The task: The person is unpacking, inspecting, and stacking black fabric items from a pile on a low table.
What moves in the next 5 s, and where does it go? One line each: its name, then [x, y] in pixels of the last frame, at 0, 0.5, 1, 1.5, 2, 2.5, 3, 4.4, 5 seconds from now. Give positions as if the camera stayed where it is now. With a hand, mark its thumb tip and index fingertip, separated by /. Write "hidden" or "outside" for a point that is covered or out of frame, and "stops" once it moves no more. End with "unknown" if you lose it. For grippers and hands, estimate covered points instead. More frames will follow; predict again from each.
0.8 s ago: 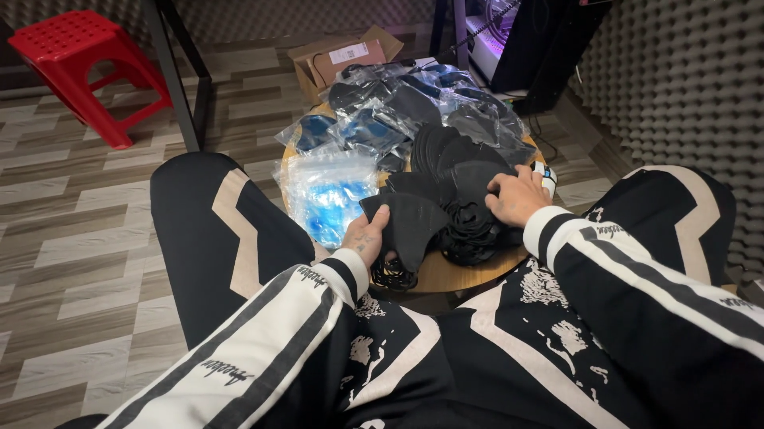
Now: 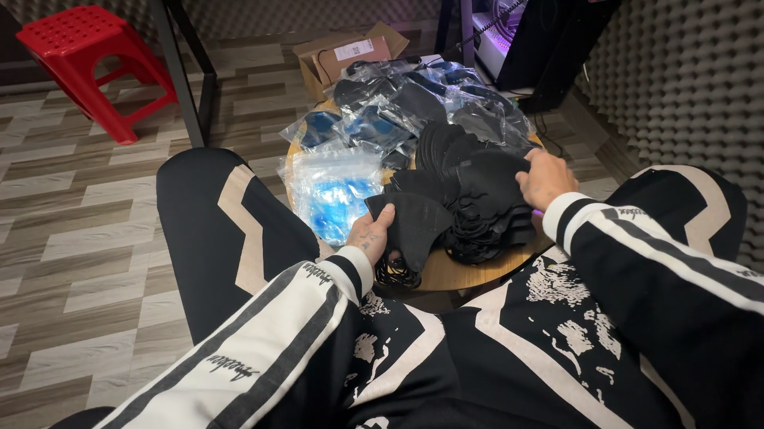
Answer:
black fabric mask: [491, 179] [491, 173] [420, 218] [422, 222] hidden hidden hidden hidden hidden
black fabric mask: hidden hidden [497, 177] [497, 177] [497, 177] [497, 177] [497, 177] [495, 178] [423, 228]
left hand: [388, 203]/[383, 212] [381, 198]/[374, 207] [402, 199]/[397, 204] [392, 176]/[395, 205] [383, 179]/[400, 186] [380, 175]/[406, 179] [385, 207]/[379, 218] [381, 199]/[376, 209] [395, 195]/[383, 205]
right hand: [521, 177]/[528, 162] [520, 156]/[517, 150] [448, 204]/[449, 198] [451, 209]/[454, 205] [450, 202]/[443, 220] [447, 201]/[439, 223] [473, 197]/[475, 199] [516, 164]/[514, 155] [441, 209]/[438, 203]

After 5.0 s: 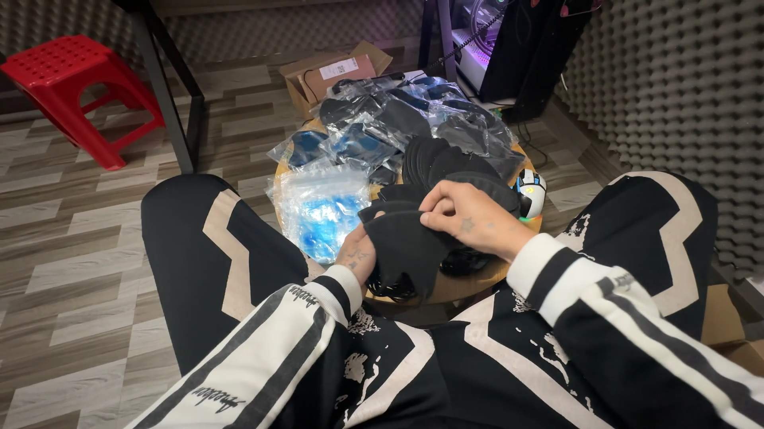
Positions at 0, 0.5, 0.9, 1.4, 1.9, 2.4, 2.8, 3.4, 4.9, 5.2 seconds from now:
black fabric mask: hidden [479, 190] [479, 190] [479, 190] [479, 190] [479, 190] [474, 197] [440, 219] hidden hidden
left hand: [384, 208]/[374, 218] [381, 198]/[384, 216] [392, 202]/[388, 221] [366, 190]/[391, 190] [383, 216]/[379, 229] [380, 218]/[373, 230] [380, 219]/[373, 231] [377, 209]/[369, 222] [367, 188]/[391, 185] [382, 195]/[391, 204]
right hand: [429, 220]/[426, 214] [435, 217]/[437, 215] [431, 216]/[432, 222] [431, 212]/[424, 234] [443, 211]/[446, 216] [477, 214]/[479, 206] [492, 198]/[488, 192] [455, 195]/[446, 191] [433, 209]/[427, 229] [433, 208]/[430, 224]

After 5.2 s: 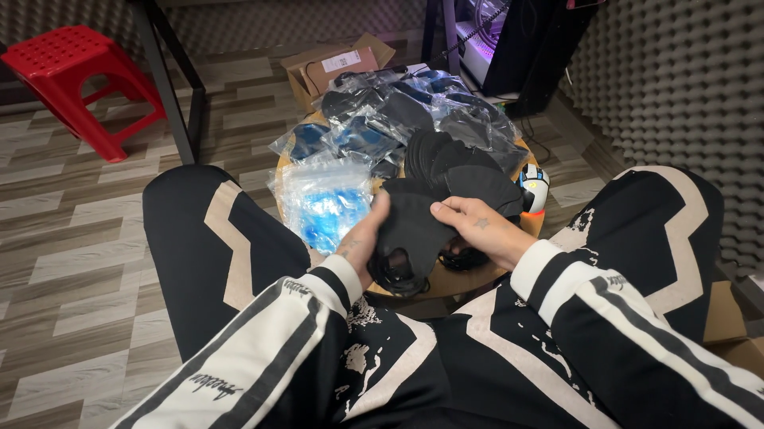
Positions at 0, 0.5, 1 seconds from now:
left hand: [384, 192]/[393, 202] [384, 210]/[374, 219] [380, 215]/[378, 221]
right hand: [435, 205]/[432, 222] [476, 203]/[479, 199] [488, 202]/[492, 191]

